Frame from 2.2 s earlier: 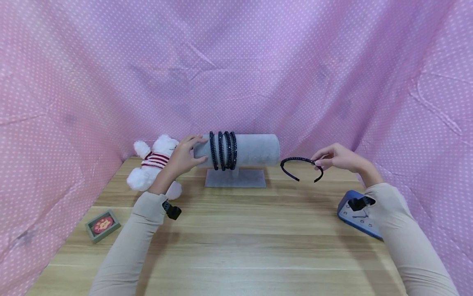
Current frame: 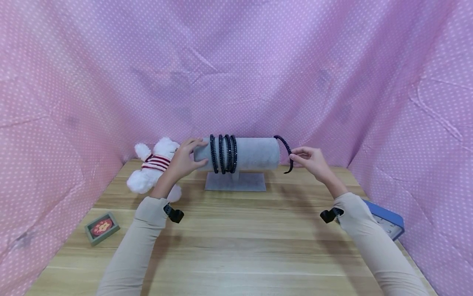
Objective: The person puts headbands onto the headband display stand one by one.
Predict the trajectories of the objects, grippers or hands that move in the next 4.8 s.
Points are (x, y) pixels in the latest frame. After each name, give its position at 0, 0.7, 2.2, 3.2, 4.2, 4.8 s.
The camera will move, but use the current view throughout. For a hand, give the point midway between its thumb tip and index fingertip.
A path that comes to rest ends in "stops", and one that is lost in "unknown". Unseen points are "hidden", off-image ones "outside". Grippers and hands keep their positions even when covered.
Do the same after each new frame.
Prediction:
black beaded headband: (287, 150) (283, 151) (277, 152) (276, 153) (275, 153) (272, 152)
right hand: (290, 155) (285, 155) (278, 154) (277, 144) (274, 144) (271, 148)

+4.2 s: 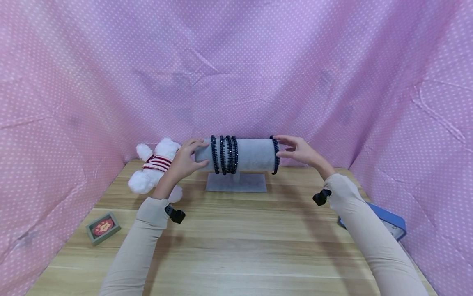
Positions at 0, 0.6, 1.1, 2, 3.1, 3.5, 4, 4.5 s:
black beaded headband: (276, 154) (273, 153) (269, 154) (262, 154) (253, 154) (250, 154) (246, 154) (244, 154)
right hand: (275, 145) (273, 149) (268, 151) (259, 152) (250, 153) (247, 153) (243, 153) (241, 152)

